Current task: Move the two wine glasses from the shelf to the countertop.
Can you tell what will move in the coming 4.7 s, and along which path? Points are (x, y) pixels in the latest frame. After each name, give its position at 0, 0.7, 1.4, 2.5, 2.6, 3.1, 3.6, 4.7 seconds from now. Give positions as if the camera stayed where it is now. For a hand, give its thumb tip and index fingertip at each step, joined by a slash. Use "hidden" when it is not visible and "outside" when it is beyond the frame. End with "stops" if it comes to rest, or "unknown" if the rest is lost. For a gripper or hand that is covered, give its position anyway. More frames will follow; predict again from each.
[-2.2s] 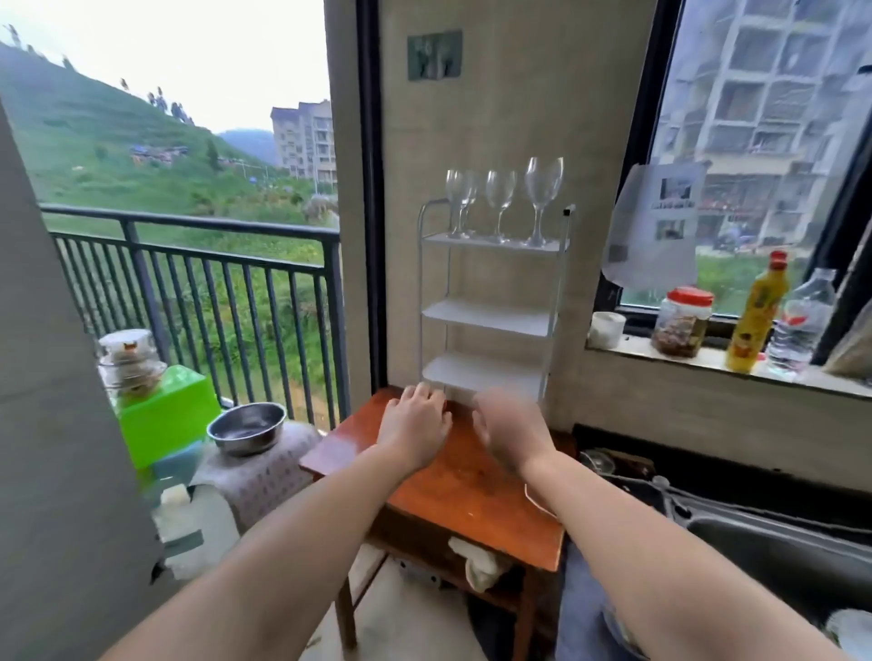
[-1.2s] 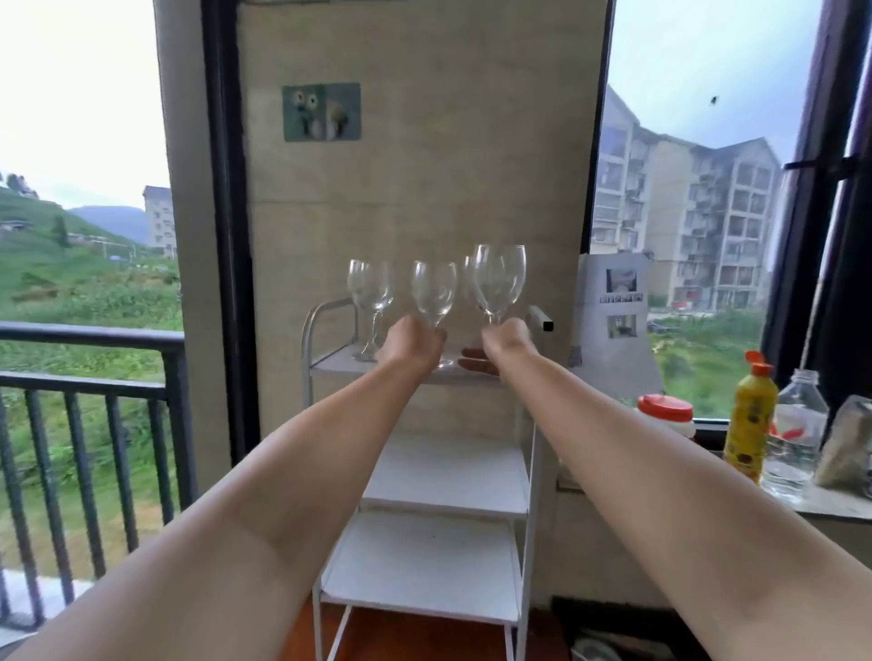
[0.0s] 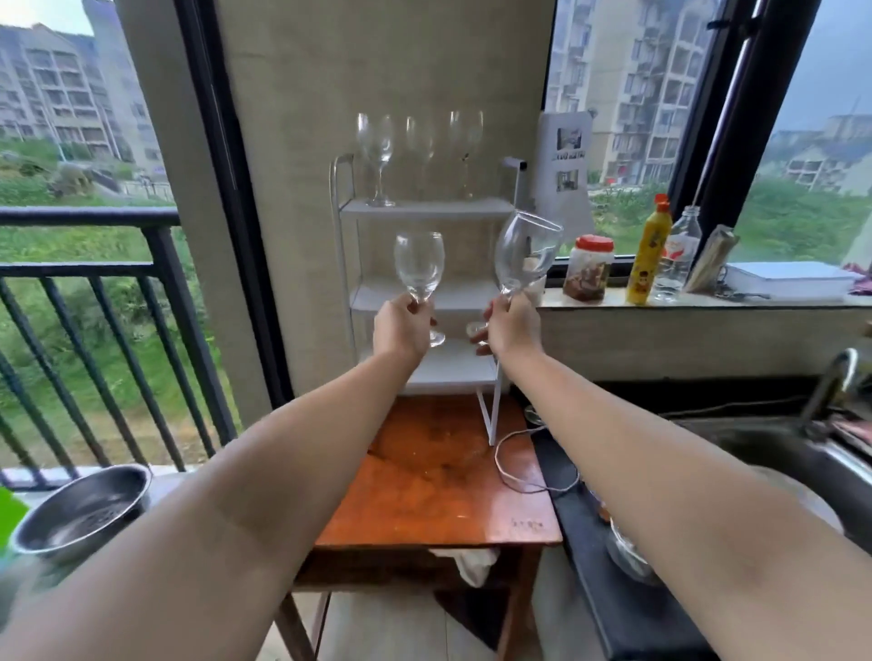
small clear wine glass: (421, 281) (669, 592) outside hidden hidden hidden hidden hidden
large clear wine glass: (519, 267) (800, 626) hidden hidden hidden hidden hidden hidden
left hand: (425, 299)/(430, 313) (643, 604)/(655, 629) outside unknown
right hand: (503, 294)/(488, 307) (747, 637)/(731, 645) unknown

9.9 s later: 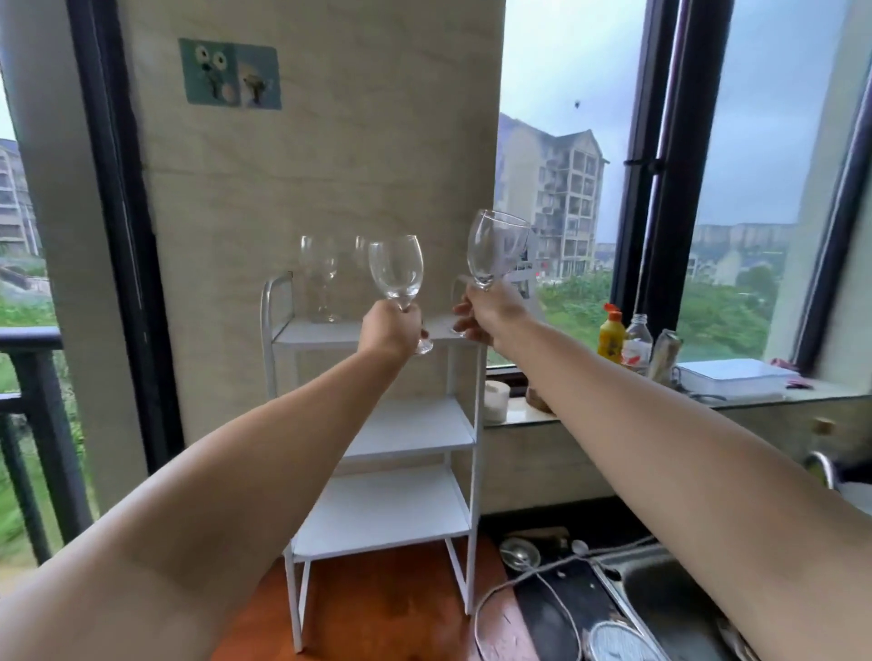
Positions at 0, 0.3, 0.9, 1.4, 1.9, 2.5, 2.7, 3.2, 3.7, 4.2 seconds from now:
small clear wine glass: (399, 284) (528, 395) outside outside hidden hidden hidden hidden hidden hidden
large clear wine glass: (493, 262) (621, 353) outside outside hidden hidden hidden hidden hidden hidden
left hand: (404, 309)/(423, 329) (525, 415)/(546, 447) outside outside unknown
right hand: (472, 289)/(459, 291) (587, 380)/(581, 395) outside outside unknown

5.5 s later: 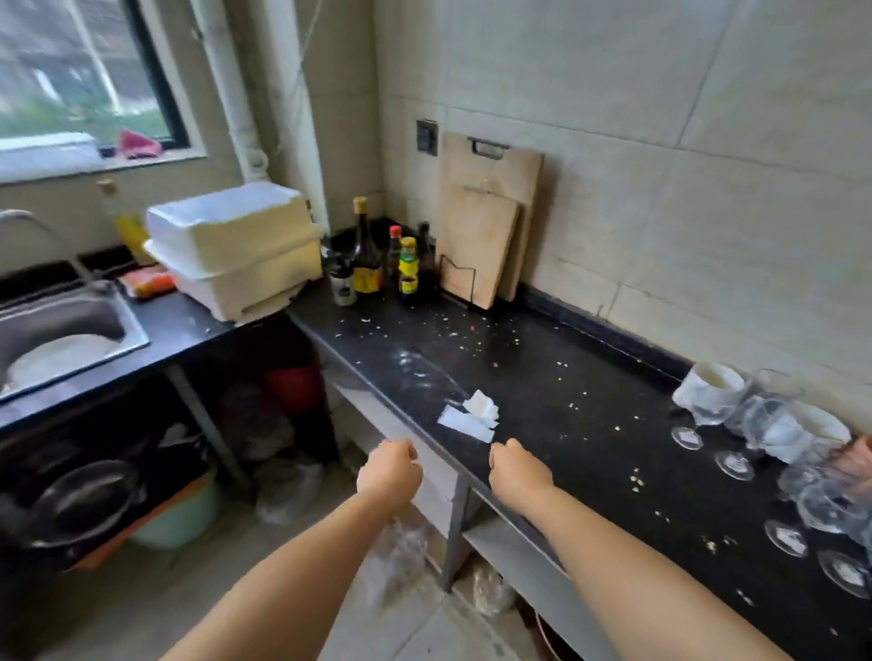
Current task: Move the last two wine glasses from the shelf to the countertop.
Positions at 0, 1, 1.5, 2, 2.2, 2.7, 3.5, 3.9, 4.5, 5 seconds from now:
left hand: (410, 461)/(417, 456) outside outside outside unknown
right hand: (502, 467)/(497, 461) outside outside outside outside outside outside unknown

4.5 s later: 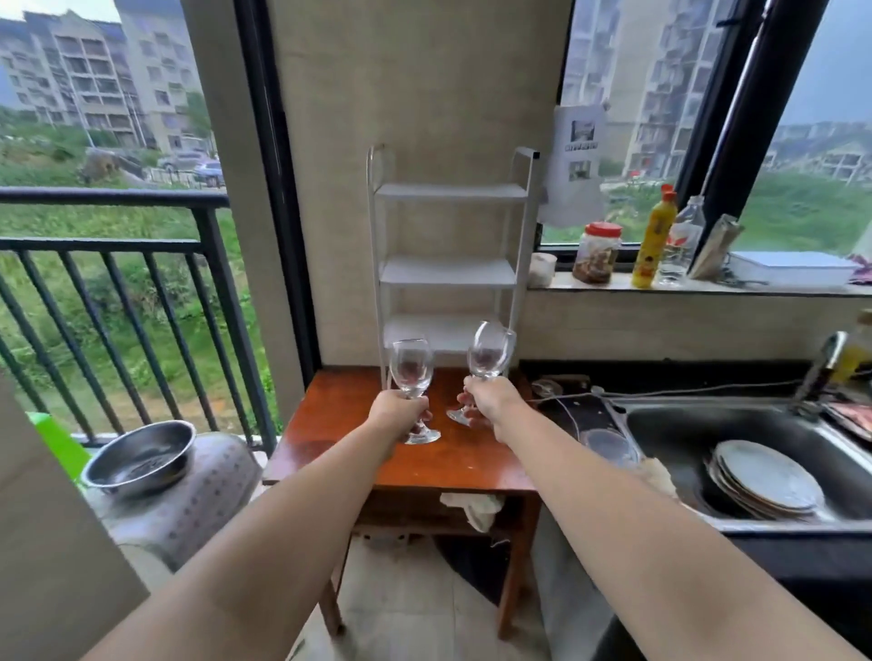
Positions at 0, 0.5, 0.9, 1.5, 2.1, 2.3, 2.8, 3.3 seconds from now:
slim clear wine glass: (411, 380) (653, 582) outside outside hidden hidden hidden hidden
slim clear wine glass: (486, 364) (789, 622) outside hidden hidden hidden hidden hidden
left hand: (422, 403)/(428, 417) (650, 613)/(665, 641) outside outside unknown
right hand: (467, 381)/(461, 389) (754, 635)/(762, 653) outside unknown

